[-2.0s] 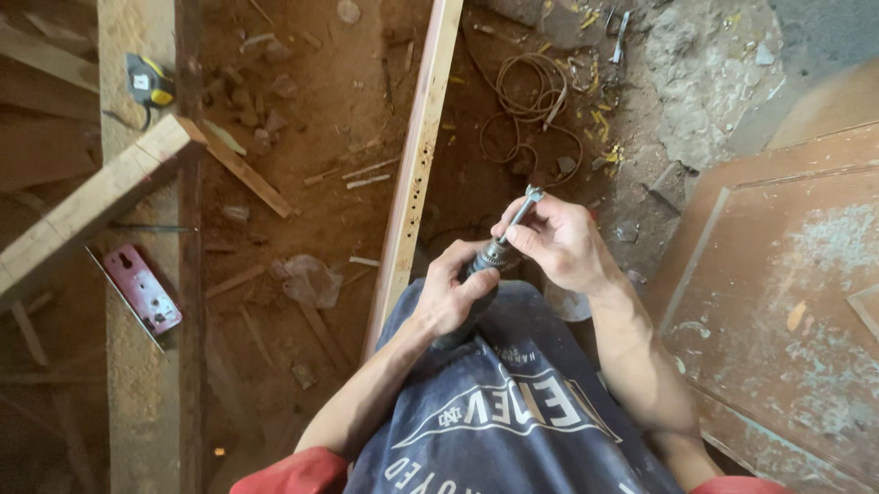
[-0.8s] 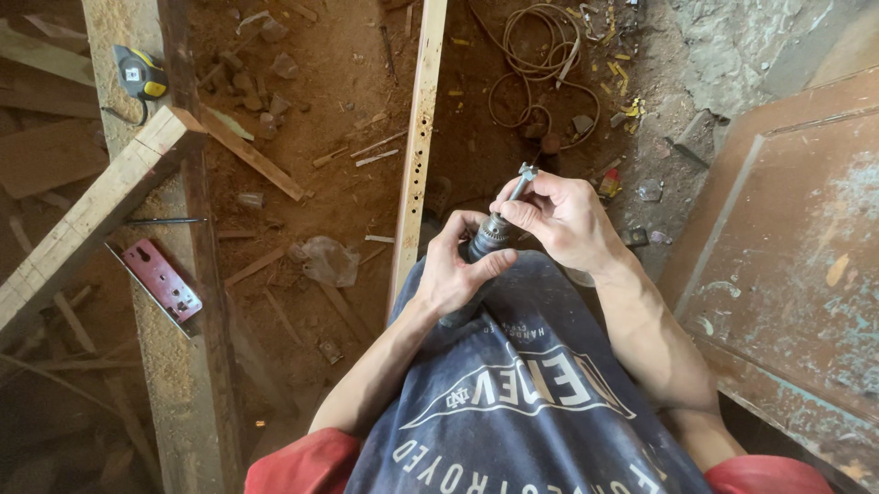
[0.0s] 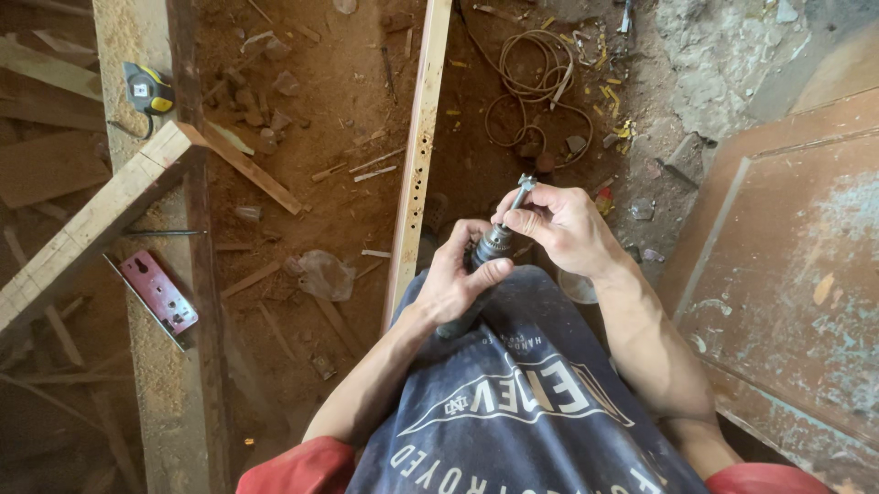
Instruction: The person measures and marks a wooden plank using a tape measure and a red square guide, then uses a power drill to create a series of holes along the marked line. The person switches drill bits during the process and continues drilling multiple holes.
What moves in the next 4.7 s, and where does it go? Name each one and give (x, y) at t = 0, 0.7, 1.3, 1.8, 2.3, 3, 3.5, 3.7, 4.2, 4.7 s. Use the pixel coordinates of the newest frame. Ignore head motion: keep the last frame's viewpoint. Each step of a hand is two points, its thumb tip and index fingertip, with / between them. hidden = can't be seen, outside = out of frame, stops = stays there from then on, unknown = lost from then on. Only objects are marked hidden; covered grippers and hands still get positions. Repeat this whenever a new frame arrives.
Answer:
gray power drill: (477, 272) (469, 270) (482, 238) (497, 251) (493, 257) (495, 257) (490, 257) (492, 255) (544, 244) (527, 256)
metal Forstner drill bit: (518, 200) (501, 190) (460, 79) (474, 93) (467, 107) (466, 107) (453, 116) (452, 121) (454, 200) (448, 232)
left hand: (502, 259)/(496, 240) (509, 240)/(488, 226) (495, 142)/(489, 169) (536, 160)/(522, 180) (524, 164)/(511, 192) (520, 166)/(509, 192) (507, 162)/(492, 203) (503, 161)/(491, 201) (488, 203)/(512, 224) (524, 284)/(499, 267)
right hand: (508, 218)/(503, 216) (507, 207)/(497, 195) (468, 267)/(498, 226) (482, 272)/(525, 244) (472, 302)/(518, 247) (481, 287)/(520, 244) (477, 295)/(519, 246) (482, 317)/(519, 245) (576, 301)/(573, 265) (571, 311)/(566, 277)

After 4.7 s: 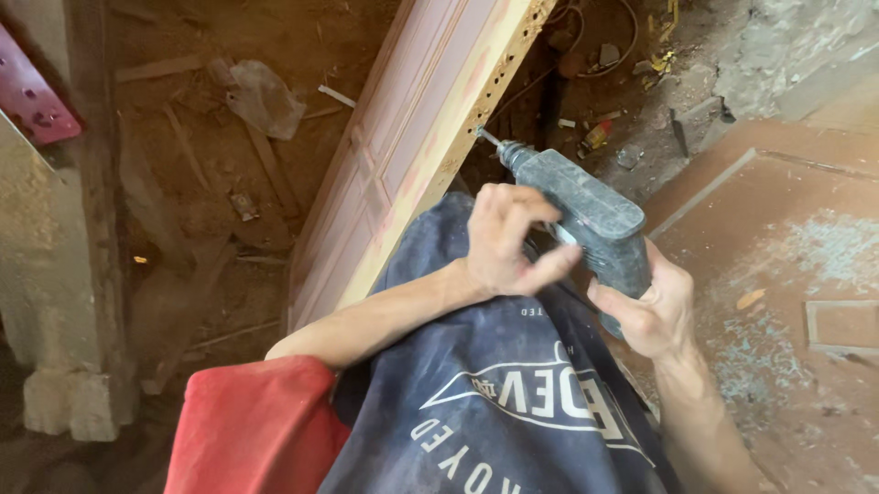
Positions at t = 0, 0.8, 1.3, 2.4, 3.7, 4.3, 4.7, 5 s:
gray power drill: (580, 209) (567, 208) (561, 208) (552, 206) stops
metal Forstner drill bit: (489, 137) (480, 143) (477, 150) (498, 123) (489, 128) stops
left hand: (573, 245)/(551, 214) (621, 245)/(610, 195) (618, 237)/(607, 195) (604, 237)/(600, 202) stops
right hand: (597, 284)/(603, 245) (587, 284)/(595, 247) (601, 281)/(610, 226) (571, 280)/(594, 220) (577, 281)/(598, 219) (578, 282)/(597, 219) (575, 283)/(597, 222) (576, 283)/(595, 226)

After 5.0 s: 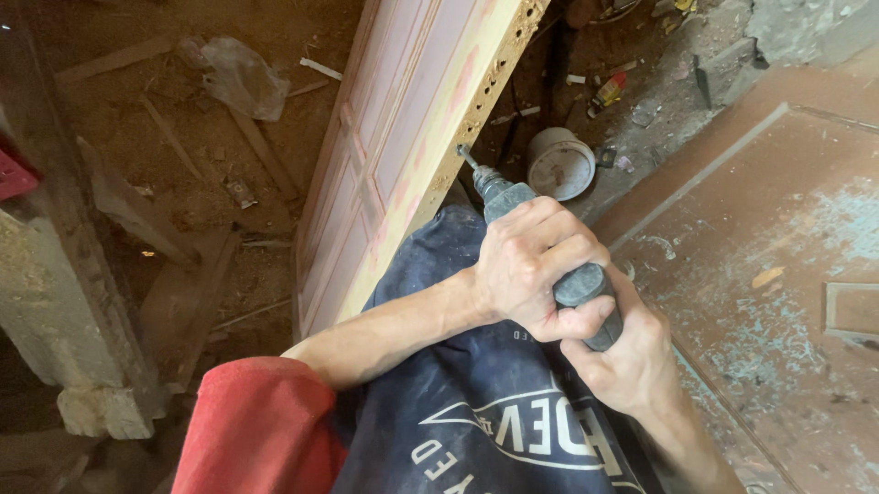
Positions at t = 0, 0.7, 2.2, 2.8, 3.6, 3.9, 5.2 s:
left hand: (603, 302)/(596, 262) (597, 299)/(586, 259) (612, 286)/(595, 245) (586, 305)/(583, 263) (599, 297)/(592, 255) stops
right hand: (571, 328)/(595, 262) (568, 331)/(596, 255) (590, 324)/(609, 250) (562, 336)/(592, 268) (574, 327)/(601, 261) (572, 327)/(597, 265) (575, 326)/(599, 258)

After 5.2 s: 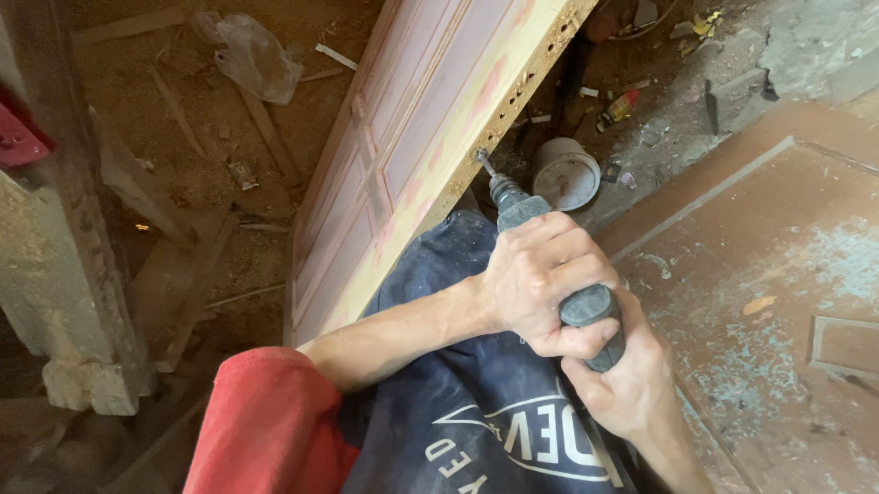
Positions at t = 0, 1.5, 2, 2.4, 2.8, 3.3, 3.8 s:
left hand: (610, 321)/(605, 279) (614, 320)/(607, 277) (600, 319)/(599, 278) (602, 317)/(598, 277) (603, 316)/(601, 277) (589, 317)/(591, 280) (591, 312)/(590, 276)
right hand: (573, 347)/(603, 282) (573, 342)/(596, 290) (566, 340)/(592, 279) (567, 336)/(591, 282) (565, 336)/(590, 290) (558, 335)/(585, 274) (558, 333)/(583, 284)

